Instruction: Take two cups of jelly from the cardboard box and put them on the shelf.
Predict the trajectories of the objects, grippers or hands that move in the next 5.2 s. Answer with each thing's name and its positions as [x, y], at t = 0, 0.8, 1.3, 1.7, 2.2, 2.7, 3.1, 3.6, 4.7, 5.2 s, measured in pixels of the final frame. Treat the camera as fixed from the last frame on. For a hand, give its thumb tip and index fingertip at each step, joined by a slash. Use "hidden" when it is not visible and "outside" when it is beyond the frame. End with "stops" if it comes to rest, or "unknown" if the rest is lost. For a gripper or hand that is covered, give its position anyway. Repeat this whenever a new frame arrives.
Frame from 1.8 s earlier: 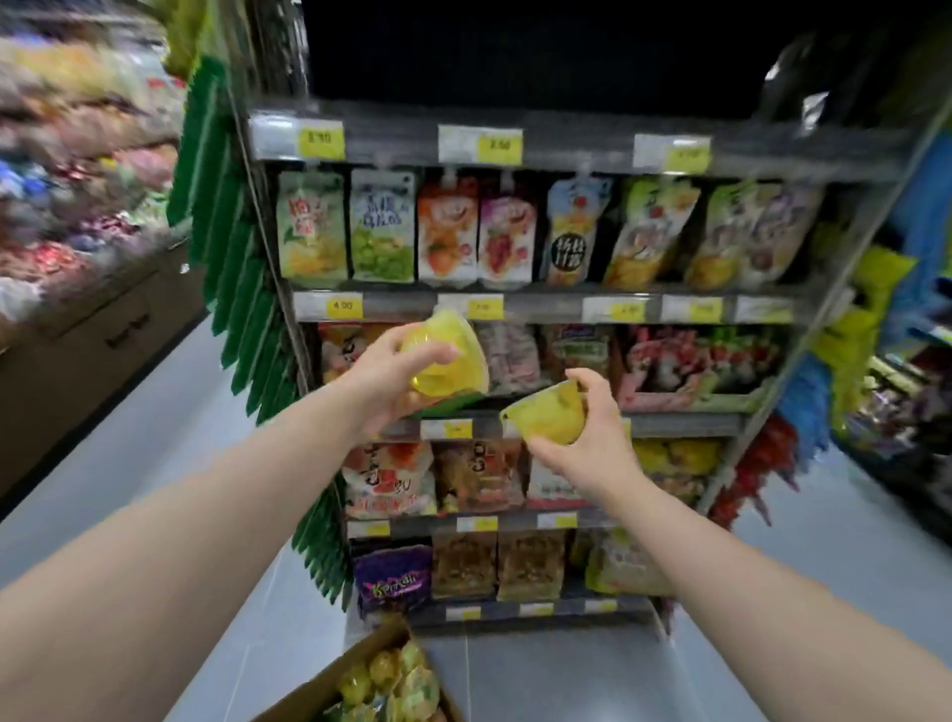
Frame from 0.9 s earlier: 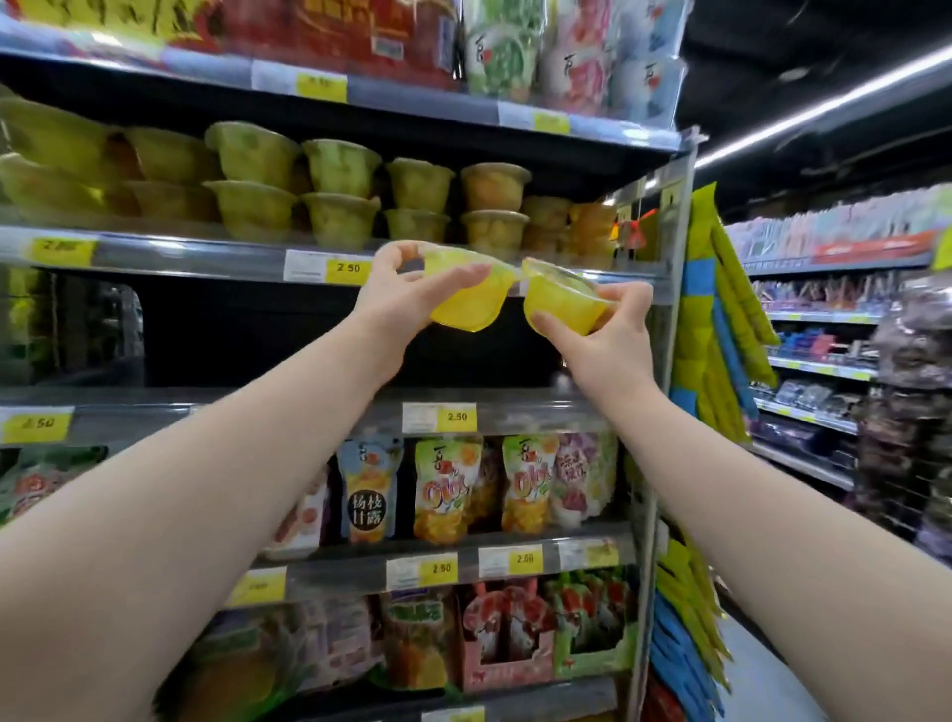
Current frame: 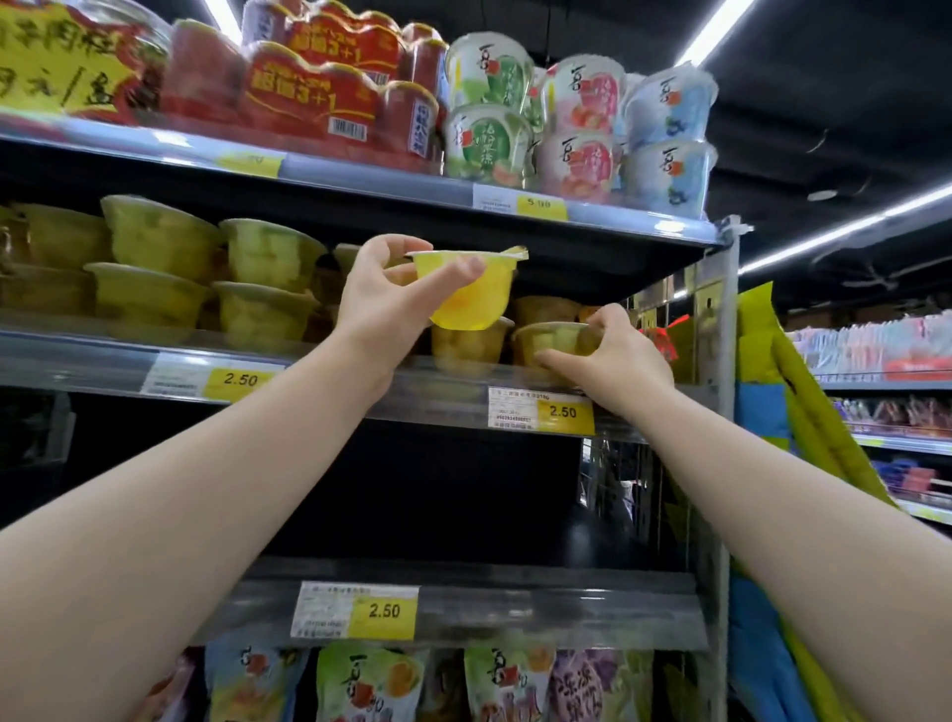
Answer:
yellow jelly cup: [469, 287] [557, 292] [570, 291] [562, 294] [556, 299] stops
left hand: [483, 262]/[433, 246] [587, 263]/[525, 244] [498, 337]/[510, 289] [500, 353]/[531, 297] [532, 362]/[551, 311] [526, 422]/[516, 361] [303, 698]/[311, 540] unknown
right hand: [538, 346]/[584, 321] [550, 312]/[582, 280] [549, 302]/[599, 291] [552, 305]/[602, 293] [572, 356]/[580, 314] [578, 398]/[588, 349] [492, 560]/[514, 484] unknown

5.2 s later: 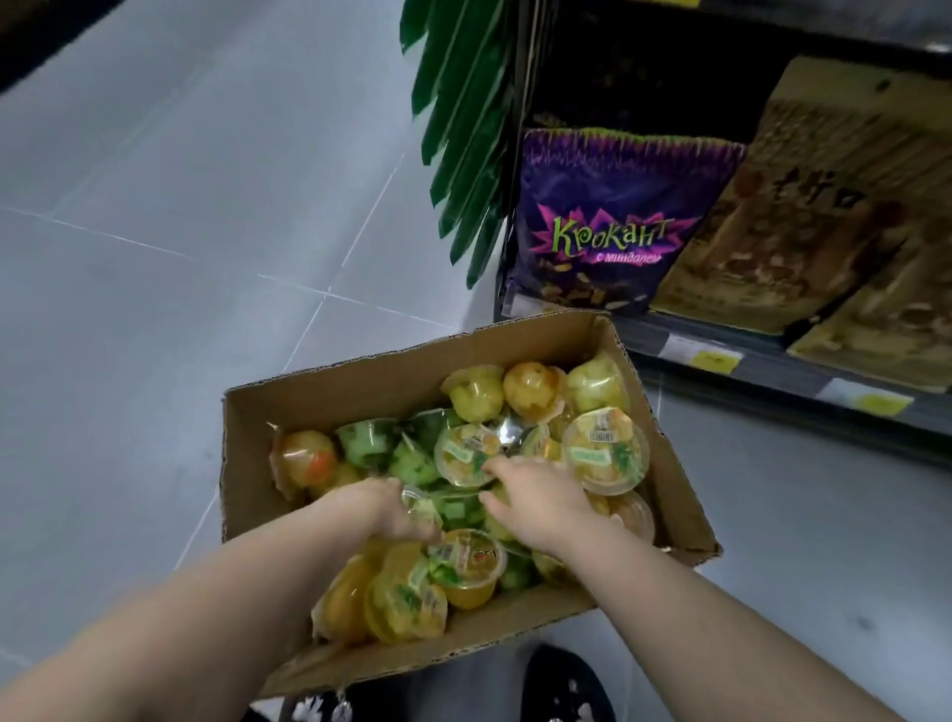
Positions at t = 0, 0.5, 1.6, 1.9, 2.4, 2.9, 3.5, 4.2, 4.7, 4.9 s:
left hand: [445, 529]/[391, 482] [425, 546]/[380, 490] unknown
right hand: [480, 484]/[484, 461] [460, 599]/[468, 536] unknown

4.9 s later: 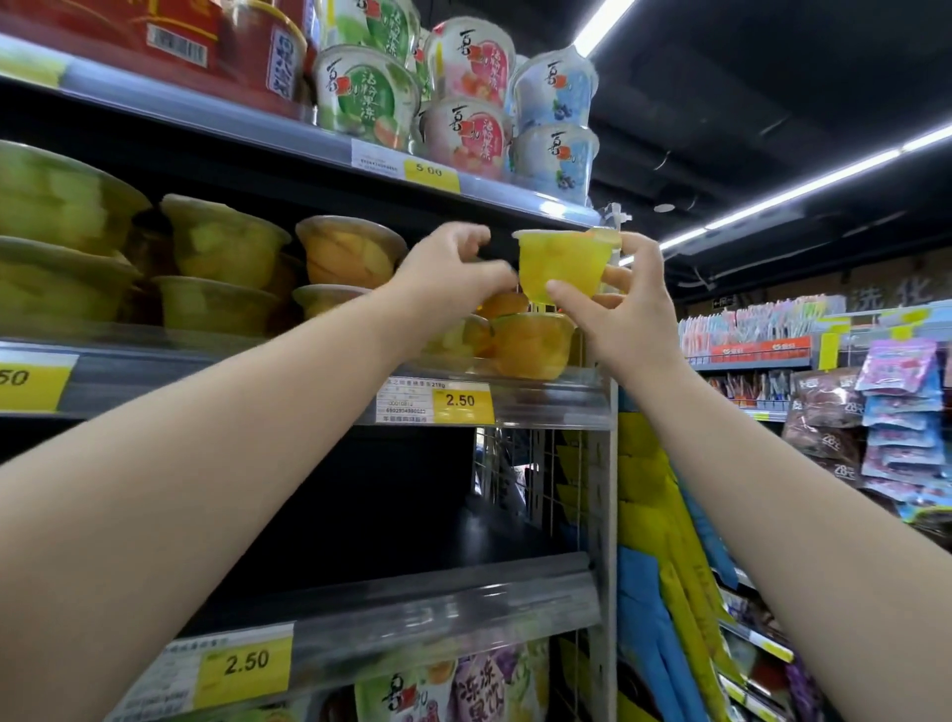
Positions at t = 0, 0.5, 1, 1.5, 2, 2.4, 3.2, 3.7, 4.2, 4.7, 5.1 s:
yellow jelly cup: [562, 265] [537, 279] [535, 288] stops
left hand: [520, 276]/[485, 227] [488, 320]/[518, 297] [506, 334]/[529, 303] [440, 462]/[457, 397] outside unknown
right hand: [550, 283]/[602, 236] [532, 291]/[573, 249] [550, 343]/[565, 296] [504, 441]/[522, 389] outside/[192, 689] outside unknown

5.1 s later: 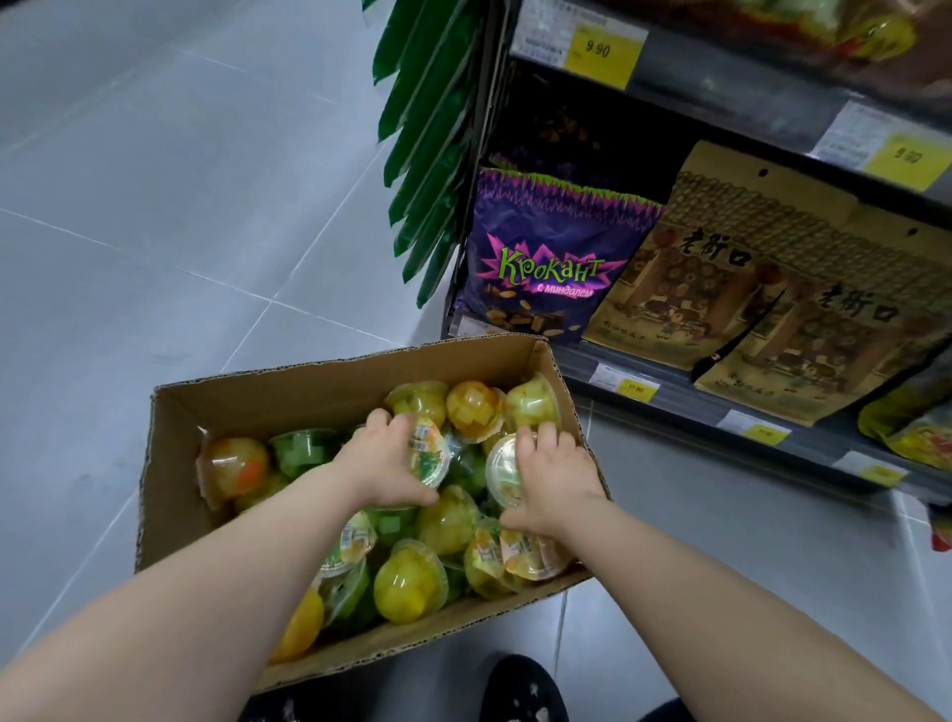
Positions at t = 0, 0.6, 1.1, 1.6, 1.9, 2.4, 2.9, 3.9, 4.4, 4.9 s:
yellow pineapple jelly cup: [509, 469] outside hidden hidden hidden hidden hidden hidden hidden hidden

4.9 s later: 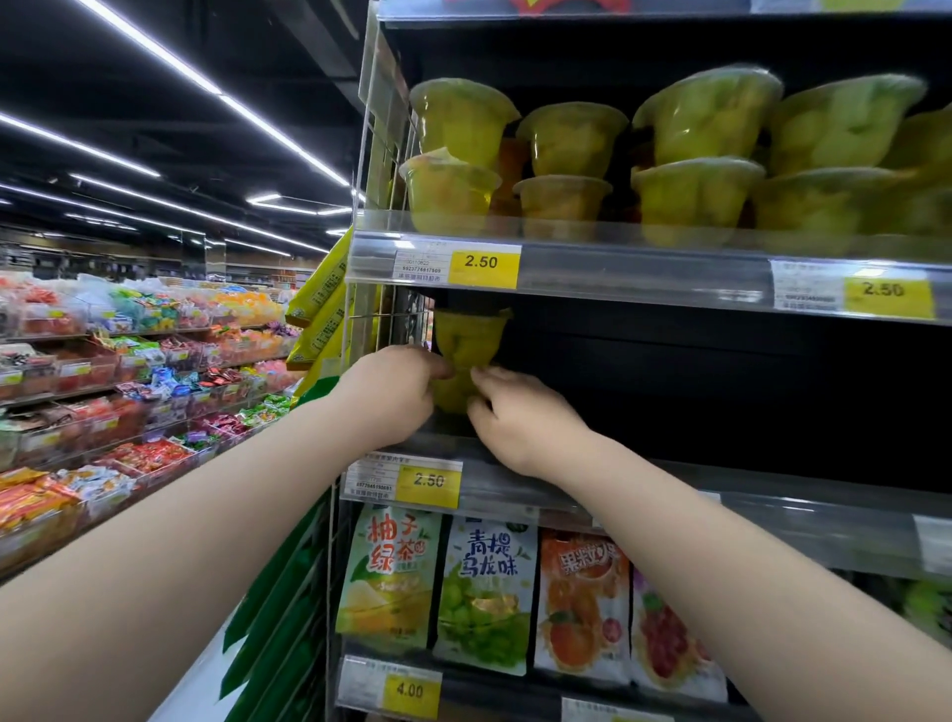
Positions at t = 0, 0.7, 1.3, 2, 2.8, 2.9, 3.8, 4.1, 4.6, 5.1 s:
left hand: [423, 378]/[455, 357] [436, 376]/[454, 366] [284, 664]/[299, 543] outside outside outside outside outside outside outside
right hand: [468, 397]/[471, 372] [486, 388]/[488, 369] [409, 698]/[453, 547] outside outside outside outside outside outside outside

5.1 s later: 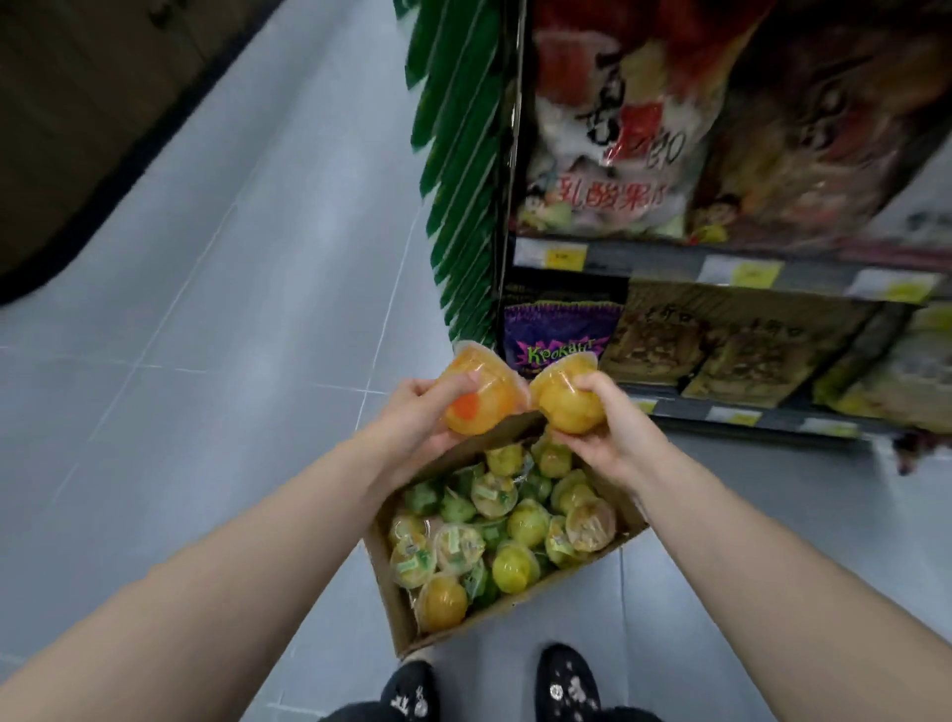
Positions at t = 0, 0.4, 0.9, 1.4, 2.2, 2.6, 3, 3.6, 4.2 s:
orange jelly cup: [568, 395] outside hidden hidden hidden hidden hidden hidden hidden
right hand: [567, 377]/[582, 382] outside unknown

